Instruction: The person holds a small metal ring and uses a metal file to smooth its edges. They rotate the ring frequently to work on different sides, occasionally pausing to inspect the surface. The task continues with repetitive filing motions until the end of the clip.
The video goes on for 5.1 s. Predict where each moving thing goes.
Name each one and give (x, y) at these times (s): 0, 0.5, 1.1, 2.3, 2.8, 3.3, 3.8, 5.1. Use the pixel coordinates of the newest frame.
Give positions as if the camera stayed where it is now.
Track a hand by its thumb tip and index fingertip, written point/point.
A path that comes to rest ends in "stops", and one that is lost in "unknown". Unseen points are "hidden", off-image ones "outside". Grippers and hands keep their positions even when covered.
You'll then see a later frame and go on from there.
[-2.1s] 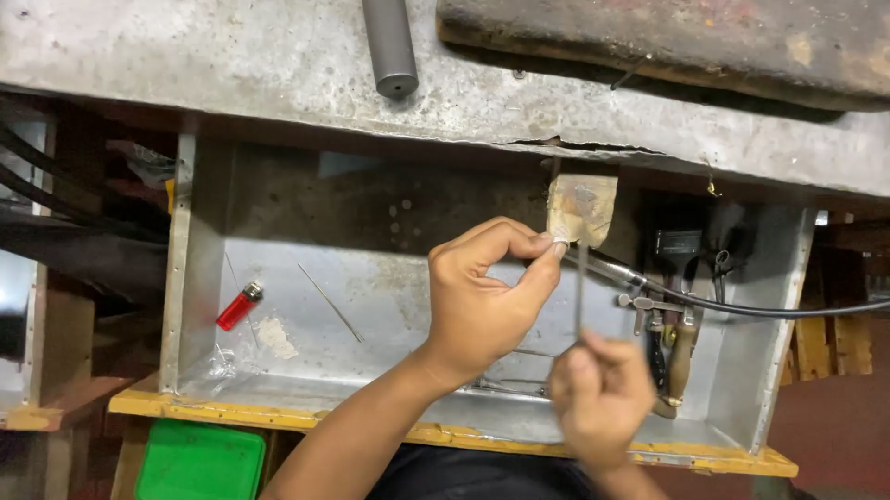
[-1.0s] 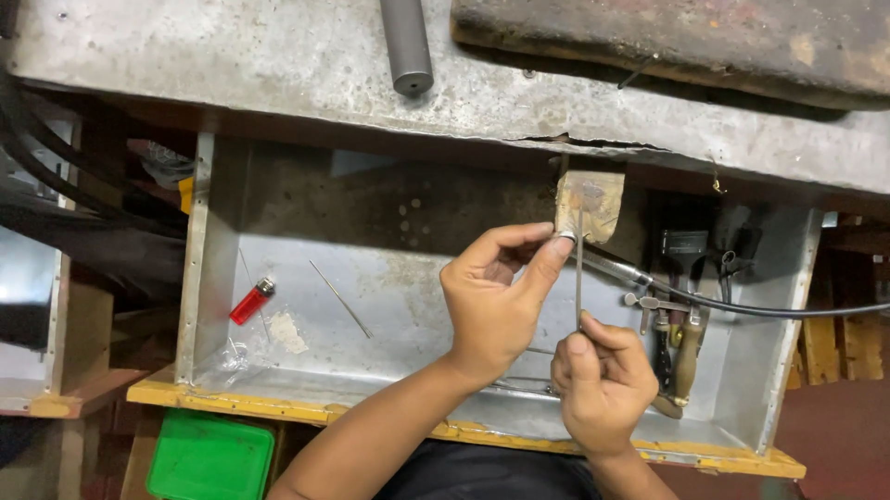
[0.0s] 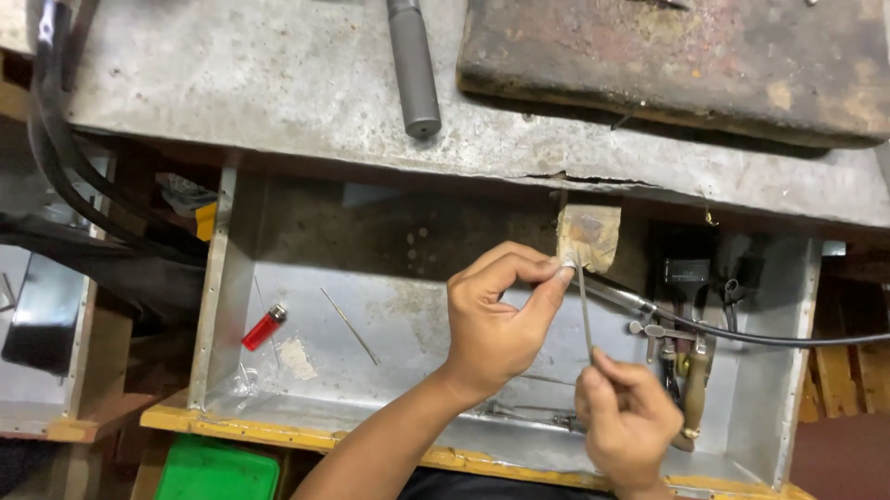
small silver ring: (569, 265) (570, 268) (568, 272) (476, 271) (588, 298) (607, 312) (599, 308) (581, 324)
flat metal hand file: (584, 312) (587, 320) (634, 272) hidden (661, 258) (714, 276) (693, 265) (662, 314)
left hand: (566, 269)/(559, 279) (568, 269)/(559, 279) (571, 281)/(559, 286) (473, 284)/(471, 285) (577, 297)/(582, 291) (588, 316)/(595, 294) (597, 304)/(592, 311) (574, 285)/(569, 321)
right hand: (589, 376)/(594, 359) (589, 380)/(591, 363) (639, 336)/(637, 311) unknown

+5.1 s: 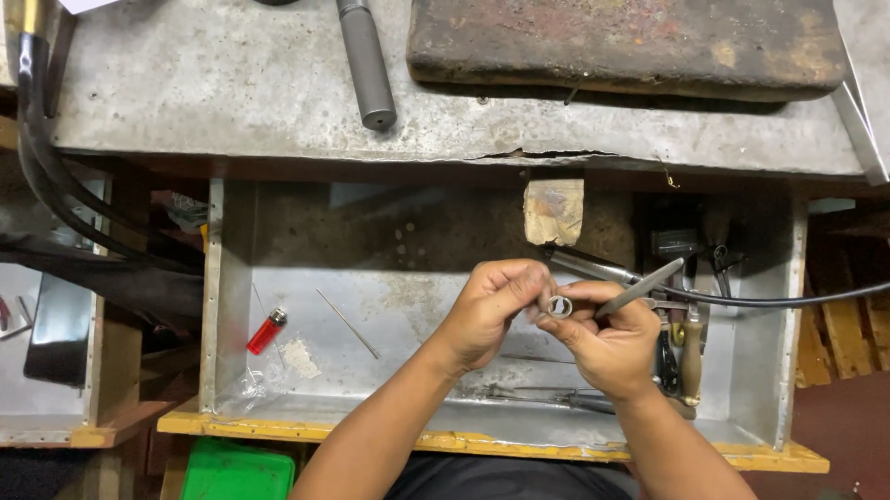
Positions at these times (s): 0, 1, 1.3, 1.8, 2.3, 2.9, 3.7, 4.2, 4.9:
flat metal hand file: (638, 289) (646, 285) (662, 282) (659, 284) (655, 285) (654, 297) (670, 317) (672, 327) (647, 344)
left hand: (546, 268)/(546, 303) (555, 289)/(558, 302) (555, 291)/(557, 305) (553, 289)/(557, 306) (551, 289)/(555, 308) (554, 294)/(557, 303) (560, 299)/(564, 299) (559, 300)/(567, 296) (558, 302)/(569, 288)
right hand: (540, 317)/(562, 291) (543, 313)/(564, 287) (548, 314)/(573, 288) (544, 315)/(569, 290) (543, 319)/(566, 293) (545, 318)/(568, 294) (558, 318)/(575, 304) stops

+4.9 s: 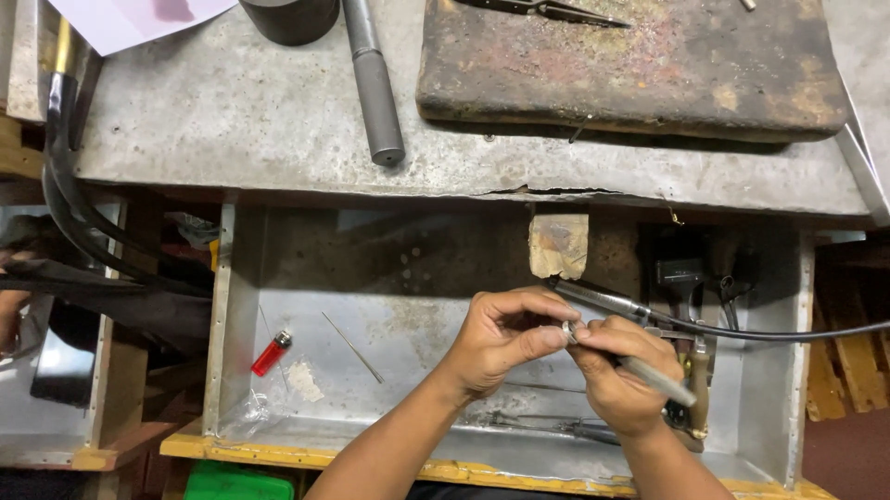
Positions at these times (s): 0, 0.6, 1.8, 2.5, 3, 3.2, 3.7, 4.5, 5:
small silver ring: (570, 332) (571, 338) (576, 344) (575, 338) (576, 336) (577, 336) (582, 324) (546, 279) (540, 276)
flat metal hand file: (654, 378) (680, 363) (685, 361) (678, 362) (680, 354) (680, 354) (681, 319) (592, 281) (570, 320)
left hand: (563, 333)/(574, 319) (562, 332)/(572, 322) (561, 338)/(570, 330) (563, 335)/(571, 334) (565, 337)/(567, 338) (567, 341)/(567, 342) (577, 337)/(575, 317) (541, 285)/(527, 288) (537, 282)/(522, 285)
right hand: (569, 345)/(577, 335) (566, 353)/(593, 331) (573, 358)/(590, 338) (569, 340)/(584, 333) (573, 342)/(585, 328) (577, 342)/(586, 326) (586, 328)/(585, 324) (590, 344)/(606, 314) (583, 382)/(582, 354)

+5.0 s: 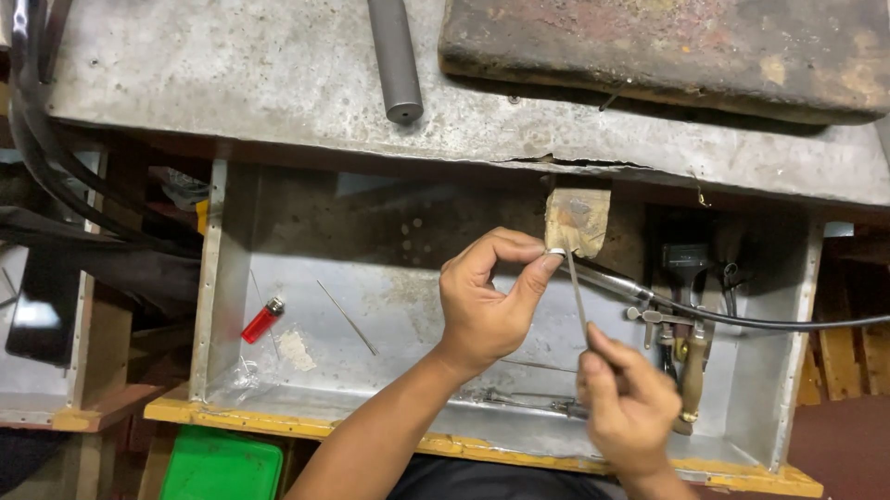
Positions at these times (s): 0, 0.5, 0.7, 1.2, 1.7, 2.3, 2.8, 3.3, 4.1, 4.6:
small silver ring: (558, 251) (558, 251) (557, 252) (557, 252) (558, 253) (558, 252) (558, 253) (561, 252) (560, 254) (572, 288)
flat metal hand file: (578, 300) (607, 293) (582, 301) (593, 292) (582, 234) (537, 221) (555, 241) (581, 298) (552, 236) (619, 228)
left hand: (554, 258)/(537, 261) (555, 257)/(537, 266) (557, 257)/(540, 268) (556, 256)/(540, 266) (557, 255)/(541, 268) (557, 255)/(542, 265) (561, 256)/(545, 268) (561, 258)/(544, 267) (559, 257)/(549, 266) (577, 282)/(573, 282)
right hand: (588, 363)/(588, 335) (610, 347)/(614, 327) (590, 359)/(597, 339) (604, 355)/(606, 335) (609, 301)/(611, 278) (606, 287)/(607, 266) (598, 311)/(602, 290) (593, 360)/(594, 342) (599, 306)/(603, 281) (583, 287)/(579, 285)

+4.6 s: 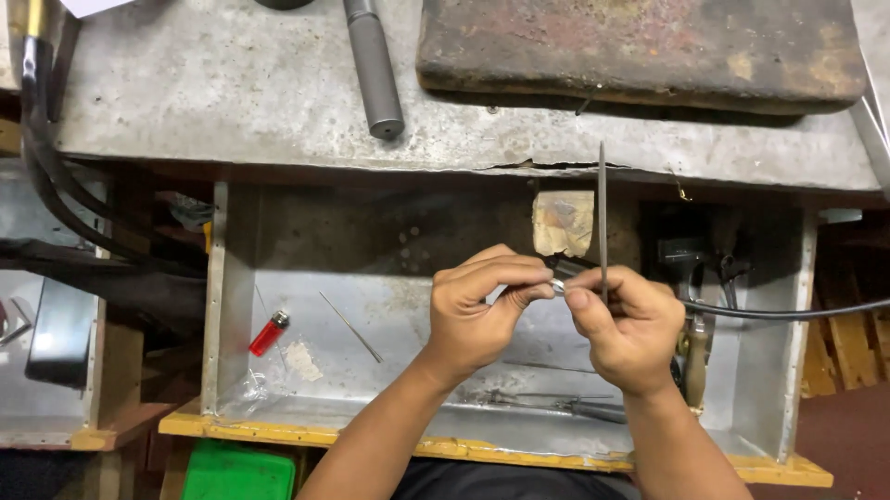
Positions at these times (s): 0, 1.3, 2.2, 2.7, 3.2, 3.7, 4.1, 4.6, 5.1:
small silver ring: (558, 286) (558, 304) stops
flat metal hand file: (602, 225) (620, 272) (641, 261) (621, 263) (618, 261) (619, 258) stops
left hand: (559, 280)/(555, 279) (561, 294)/(556, 288) (563, 299)/(558, 297) (562, 311)/(555, 296) (559, 316)/(550, 300) (561, 316)/(551, 299) (562, 313)/(553, 299) (562, 312)/(556, 302) (564, 304)/(561, 305)
right hand: (570, 285)/(567, 282) (564, 309)/(569, 304) (575, 303)/(577, 302) (569, 296)/(575, 296) (570, 299)/(576, 293) (567, 297)/(575, 290) stops

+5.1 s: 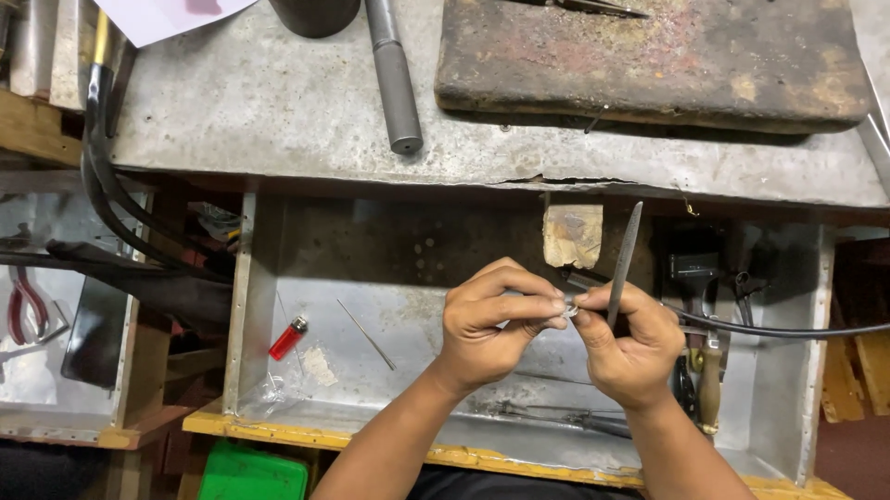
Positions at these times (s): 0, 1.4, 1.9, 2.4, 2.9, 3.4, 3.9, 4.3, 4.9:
small silver ring: (570, 311) (570, 311) (570, 309) (565, 297) (574, 288) (637, 310) (596, 274) (592, 268) (591, 265)
flat metal hand file: (624, 265) (617, 261) (616, 260) (673, 244) (610, 325) (617, 322) stops
small metal dividers: (541, 411) (541, 411) (541, 411) (541, 411) (541, 411) (541, 411) (578, 402) (620, 299) hidden
left hand: (570, 312)/(567, 313) (574, 315)/(567, 312) (573, 314)/(567, 309) (575, 308)/(565, 302) (578, 296)/(575, 293) (630, 319)/(625, 319) (592, 289)/(587, 281) (587, 285)/(582, 277) (592, 270)/(580, 270)
right hand: (577, 301)/(578, 299) (578, 303)/(580, 301) (578, 302)/(580, 302) (650, 306)/(630, 299) (627, 364)/(632, 347) (570, 414)/(589, 423) (568, 402)/(572, 397) (637, 300)/(642, 297) (607, 289)/(601, 299)

